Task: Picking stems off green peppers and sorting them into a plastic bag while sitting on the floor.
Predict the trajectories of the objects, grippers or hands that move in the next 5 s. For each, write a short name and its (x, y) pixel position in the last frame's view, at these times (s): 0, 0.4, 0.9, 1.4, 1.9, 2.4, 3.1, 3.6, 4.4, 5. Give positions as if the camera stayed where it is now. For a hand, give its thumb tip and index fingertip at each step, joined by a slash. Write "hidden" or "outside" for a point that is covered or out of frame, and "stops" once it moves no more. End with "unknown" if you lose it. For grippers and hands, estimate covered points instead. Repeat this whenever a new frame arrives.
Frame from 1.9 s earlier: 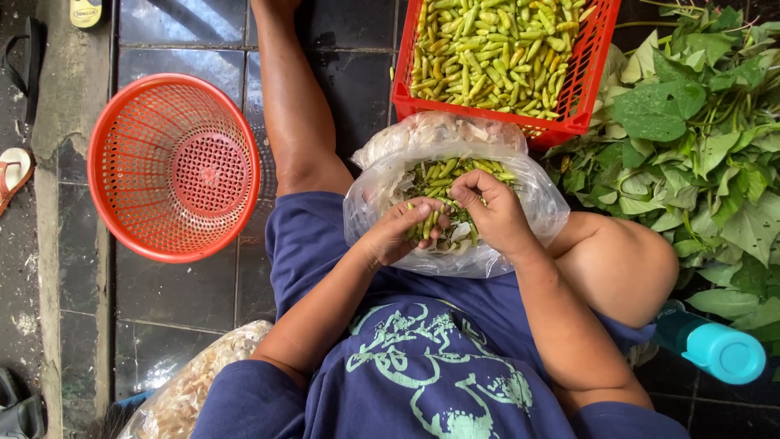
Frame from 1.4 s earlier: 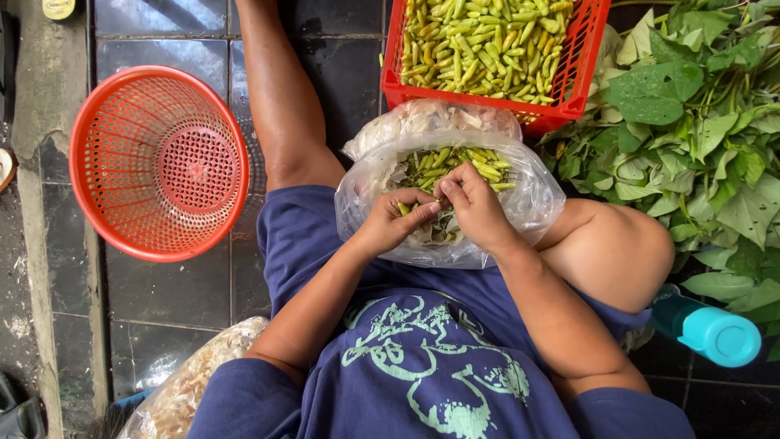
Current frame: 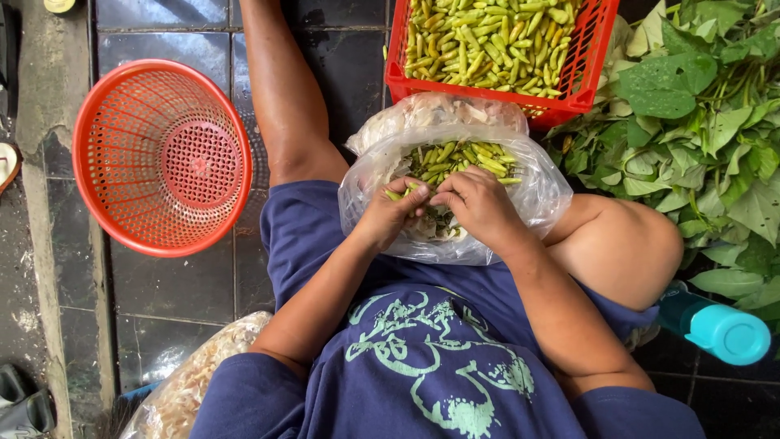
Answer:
handful of green chili peppers: (402, 194) (396, 200) (398, 194) (395, 199) (379, 191) hidden hidden hidden hidden hidden
left hand: (427, 188)/(428, 190) (403, 177)/(406, 182) (417, 178)/(424, 187) (424, 201)/(423, 199) (380, 163)/(393, 167) (423, 30)/(441, 3) (436, 219)/(429, 211) (414, 172)/(400, 169) (416, 178)/(415, 171) (411, 179)/(423, 181)
right hand: (431, 197)/(442, 194) (446, 199)/(446, 183) (442, 183)/(448, 182) (445, 171)/(448, 173) (440, 188)/(446, 179) (443, 192)/(448, 180) (431, 195)/(439, 206) (442, 192)/(444, 183) (441, 182)/(438, 181) (436, 181)/(438, 181)

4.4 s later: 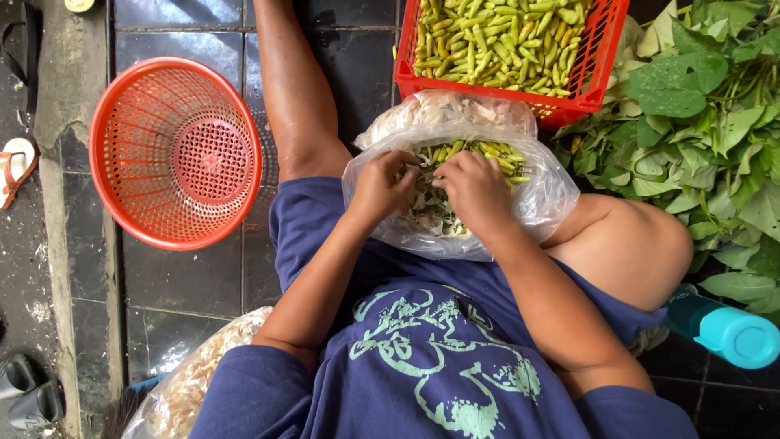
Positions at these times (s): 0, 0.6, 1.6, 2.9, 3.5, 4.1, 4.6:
left hand: (418, 174)/(417, 168) (413, 175)/(425, 177) (398, 176)/(414, 166) (417, 182)/(421, 189) (396, 167)/(404, 178) (420, 188)/(420, 181) (424, 186)/(428, 188)
right hand: (443, 180)/(441, 178) (438, 178)/(441, 178) (458, 195)/(459, 183) (430, 196)/(432, 197) (445, 191)/(440, 183) (440, 203)/(441, 189) (425, 201)/(433, 203)

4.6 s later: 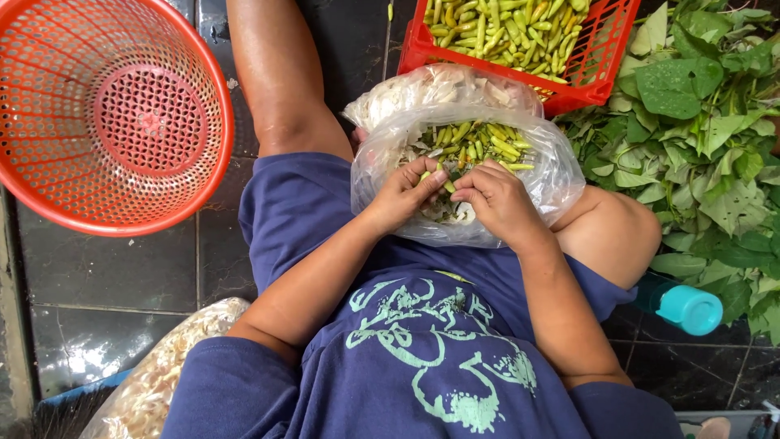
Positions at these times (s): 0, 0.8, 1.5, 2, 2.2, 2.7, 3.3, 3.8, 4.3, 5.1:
handful of green chili peppers: (429, 178) (420, 183) (440, 190) (434, 190) (431, 190) (425, 190) (438, 187) (430, 185) (421, 189) (433, 187)
left hand: (443, 174)/(445, 176) (429, 160)/(434, 164) (463, 202)/(461, 182) (450, 173)/(453, 189) (445, 169)/(448, 178) (441, 164)/(444, 172) (462, 197)/(463, 182) (456, 181)/(455, 181) (429, 166)/(438, 164) (460, 194)/(458, 187)
right hand: (451, 192)/(456, 194) (487, 187)/(483, 181) (470, 200)/(476, 195) (484, 185)/(480, 189) (453, 225)/(452, 226) (468, 223)/(469, 206) (467, 191)/(470, 183) (463, 188)/(467, 190) (500, 195)/(503, 189) (468, 192)/(468, 191)

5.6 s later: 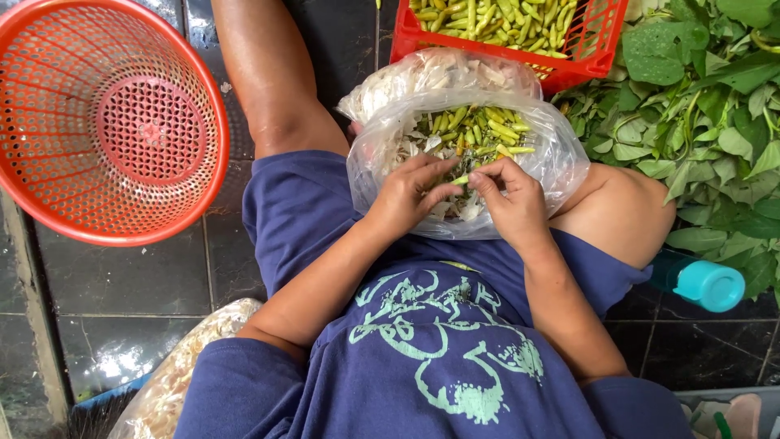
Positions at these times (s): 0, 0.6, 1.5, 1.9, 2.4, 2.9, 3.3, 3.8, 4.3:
handful of green chili peppers: (423, 173) (416, 165) (425, 177) (424, 182) (426, 185) (419, 198) (417, 190) stops
left hand: (459, 188)/(458, 161) (434, 165)/(439, 144) (446, 176)/(451, 172) (447, 183)/(450, 182) (451, 186)/(450, 193) (439, 177)/(440, 182) (429, 170)/(442, 168) stops
right hand: (467, 175)/(469, 174) (488, 182)/(487, 173) (454, 182)/(457, 178) (456, 186)/(459, 177) (460, 193)/(458, 185) (478, 198)/(476, 182) (458, 212)/(442, 190) (469, 186)/(467, 175) (468, 182)/(468, 177)

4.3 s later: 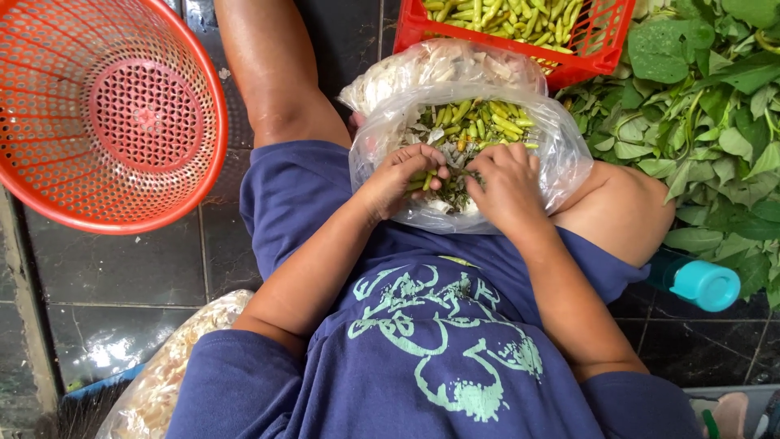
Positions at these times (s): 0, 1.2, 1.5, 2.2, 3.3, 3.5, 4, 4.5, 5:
handful of green chili peppers: (422, 180) (424, 183) (414, 169) (419, 170) (410, 162) (420, 179) (409, 170) (428, 198) hidden
left hand: (431, 161)/(443, 159) (439, 157)/(448, 157) (420, 136)/(434, 143) (437, 156)/(440, 156) (436, 156)/(434, 153) (430, 138)/(443, 159) (431, 149)/(433, 154) (432, 167)/(443, 177) outside
right hand: (470, 177)/(470, 172) (455, 167)/(457, 167) (476, 170)/(471, 162) (468, 188)/(474, 174) (470, 157)/(473, 145) (446, 161)/(444, 148) (461, 180)/(464, 172) (481, 185)/(484, 166) (551, 161)/(562, 145)

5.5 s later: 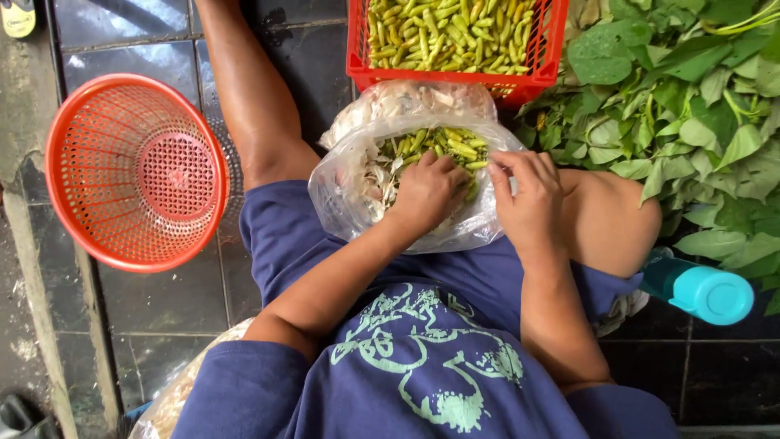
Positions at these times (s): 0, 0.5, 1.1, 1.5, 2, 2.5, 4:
handful of green chili peppers: hidden hidden (435, 190) (425, 209) hidden hidden (380, 189)
left hand: (462, 189)/(458, 180) (436, 158)/(433, 160) (431, 179)/(435, 179) (425, 202)/(427, 202) (410, 182)/(414, 182) (431, 202)/(431, 206) (377, 170)/(383, 171)
right hand: (486, 163)/(491, 155) (446, 170)/(449, 155) (443, 190)/(448, 190) (457, 181)/(462, 175) (445, 196)/(449, 190) (437, 197)/(441, 201) (456, 187)/(454, 177)

